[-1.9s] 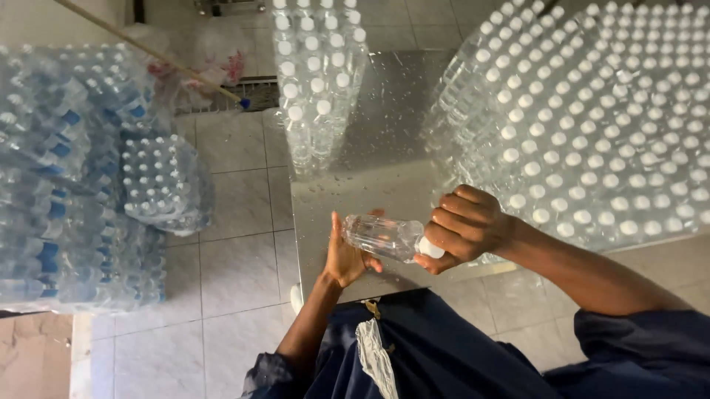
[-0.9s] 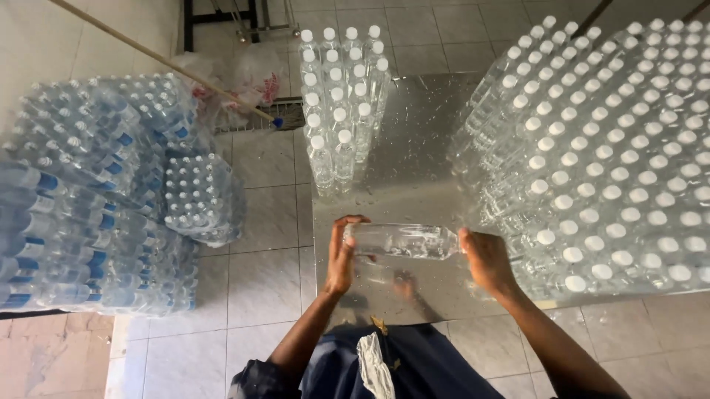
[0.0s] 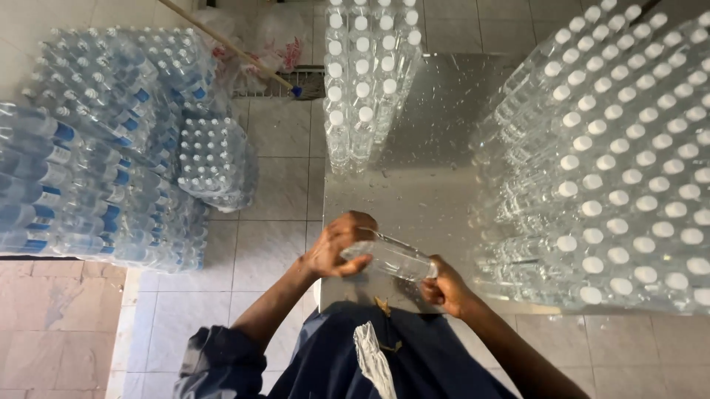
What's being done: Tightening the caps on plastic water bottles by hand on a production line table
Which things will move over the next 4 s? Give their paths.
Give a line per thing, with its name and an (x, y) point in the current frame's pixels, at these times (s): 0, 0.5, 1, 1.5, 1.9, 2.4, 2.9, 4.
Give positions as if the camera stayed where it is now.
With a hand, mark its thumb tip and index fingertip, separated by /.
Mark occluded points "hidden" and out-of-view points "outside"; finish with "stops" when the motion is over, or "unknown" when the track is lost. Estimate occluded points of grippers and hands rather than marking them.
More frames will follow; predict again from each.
clear water bottle with white cap: (390, 258) (381, 221) (326, 167) (335, 166) stops
clear water bottle with white cap: hidden hidden hidden (520, 253) (507, 240) (420, 203) (409, 210) (430, 241)
left hand: (368, 253)/(377, 233) (357, 228)/(354, 209) (343, 184)/(322, 171) (422, 228)/(424, 215) (501, 256)/(509, 226) (422, 216)/(416, 194) (411, 228)/(403, 199) (387, 236)/(409, 228)
right hand: (425, 259)/(439, 280) (422, 213)/(426, 235) (341, 208)/(357, 215) (435, 278)/(437, 290) (456, 297)/(457, 308) (450, 243)/(452, 256) (420, 202)/(426, 193) (465, 217)/(486, 235)

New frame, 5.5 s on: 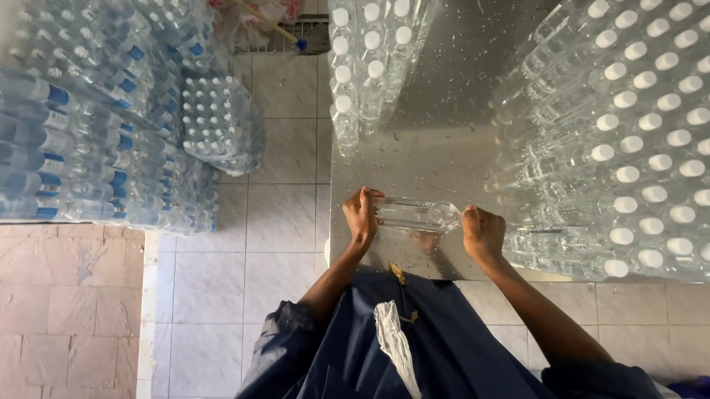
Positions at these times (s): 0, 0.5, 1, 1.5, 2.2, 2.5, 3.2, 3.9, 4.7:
clear water bottle with white cap: (417, 215) (379, 147) (368, 124) stops
clear water bottle with white cap: (557, 166) (557, 166) (557, 166) (557, 166) (472, 156) (437, 148) (435, 148) (432, 155) (413, 198)
left hand: (364, 186)/(382, 195) (372, 179)/(368, 165) (347, 155)/(321, 136) (511, 194)/(505, 161) (469, 167)/(455, 154) (438, 159)/(426, 148) (434, 166)/(427, 134) (432, 173)/(424, 141) (425, 204)/(414, 174)
right hand: (472, 208)/(475, 235) (377, 124)/(398, 135) (364, 120)/(383, 116) (445, 248)/(448, 243) (451, 250)/(451, 247) (419, 247)/(419, 243) (428, 224)/(429, 223) (451, 159)/(459, 130) (422, 188)/(444, 192)

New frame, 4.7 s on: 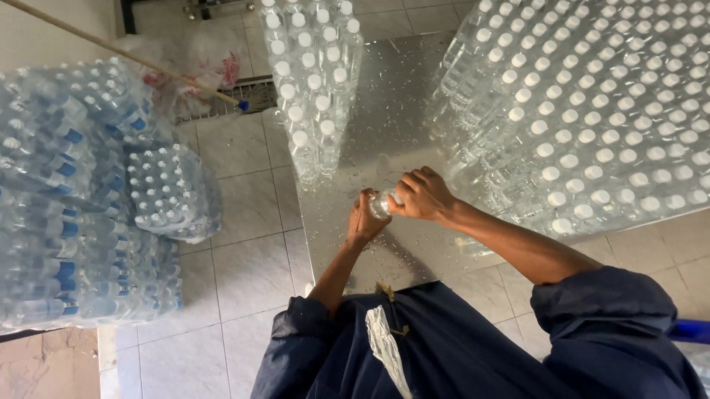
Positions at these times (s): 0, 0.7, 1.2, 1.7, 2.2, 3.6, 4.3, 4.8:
clear water bottle with white cap: (383, 204) (402, 225) (400, 205) (384, 225) (394, 251) (353, 122) stops
clear water bottle with white cap: hidden hidden hidden hidden hidden hidden (484, 156) (409, 153)
left hand: (393, 214)/(377, 189) (345, 209)/(371, 212) (360, 215)/(347, 188) (334, 217)/(346, 222) (350, 239)/(366, 209) (395, 184)/(392, 168) (478, 172)/(474, 146) (410, 165)/(402, 151)
right hand: (389, 195)/(409, 195) (452, 183)/(460, 211) (455, 180)/(462, 207) (423, 198)/(433, 211) (413, 246)/(427, 235) (341, 103)/(357, 111) (390, 167)/(392, 156) (437, 206)/(432, 205)

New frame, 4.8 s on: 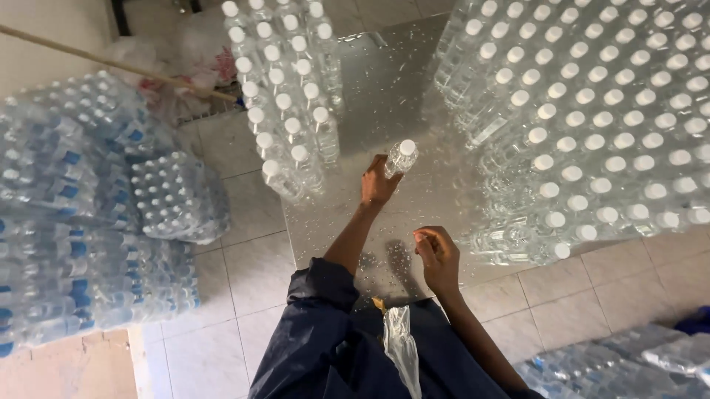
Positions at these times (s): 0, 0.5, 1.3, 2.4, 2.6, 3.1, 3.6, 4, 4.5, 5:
clear water bottle with white cap: (398, 161) (377, 173) (372, 205) (378, 262) (376, 244) (367, 278) (369, 257) (385, 222) (368, 108) (341, 68)
left hand: (400, 174)/(391, 160) (386, 190)/(370, 164) (390, 212)/(371, 187) (329, 228)/(366, 226) (321, 237)/(339, 235) (338, 248)/(361, 250) (337, 276)/(344, 249) (333, 213)/(343, 212) (373, 194)/(372, 183) (370, 194)/(372, 184)
right hand: (419, 234)/(415, 233) (397, 241)/(396, 239) (373, 185)/(402, 183) (405, 261)/(429, 251) (415, 221)/(428, 237) (386, 289)/(403, 272) (401, 236)/(406, 253) (424, 199)/(433, 220) (350, 86)/(370, 104) (324, 58)/(343, 56)

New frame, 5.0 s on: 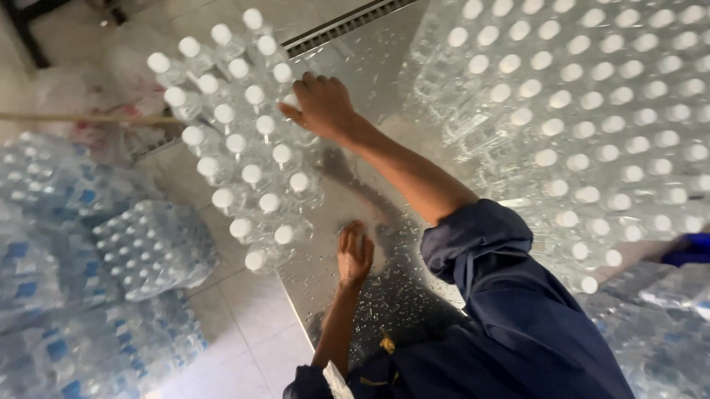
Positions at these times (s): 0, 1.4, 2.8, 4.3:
clear water bottle with white cap: (306, 120) (299, 139) stops
clear water bottle with white cap: hidden (384, 249) (377, 263) (416, 330)
left hand: (366, 236)/(366, 224) (391, 262)/(376, 255) (394, 259)/(366, 237) (355, 305)/(381, 301)
right hand: (281, 104)/(302, 94) (380, 235)/(383, 224) (388, 277)/(387, 255) (457, 354)/(472, 336)

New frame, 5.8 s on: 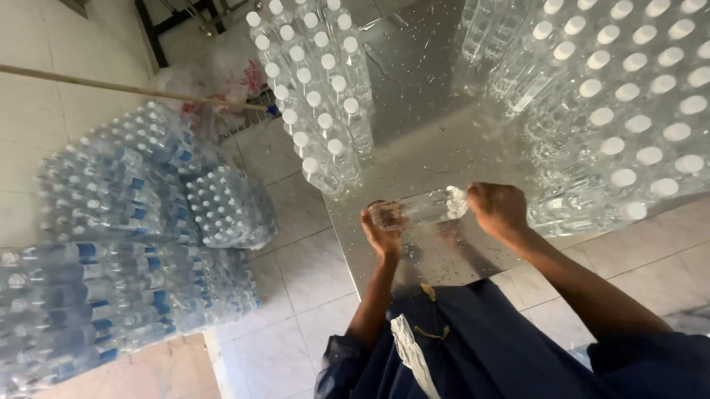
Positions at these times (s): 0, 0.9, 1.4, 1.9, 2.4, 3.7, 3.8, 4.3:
clear water bottle with white cap: (422, 208) (370, 90) hidden hidden hidden hidden hidden hidden
clear water bottle without cap: hidden hidden hidden (496, 186) (460, 128) stops
clear water bottle with white cap: hidden hidden (573, 224) (573, 224) (514, 216) (410, 207) (413, 204) (428, 203)
left hand: (358, 210)/(381, 200) (402, 186)/(401, 179) (537, 238)/(538, 196) (492, 203)/(477, 176) (464, 178)/(442, 148) (431, 221)/(397, 190) (433, 213)/(403, 181) (432, 212)/(405, 195)
right hand: (466, 191)/(482, 209) (352, 78)/(370, 73) (444, 254)/(446, 254) (560, 239)/(612, 238) (498, 223)/(533, 201) (407, 203)/(405, 183) (415, 206)/(410, 183) (430, 198)/(469, 196)

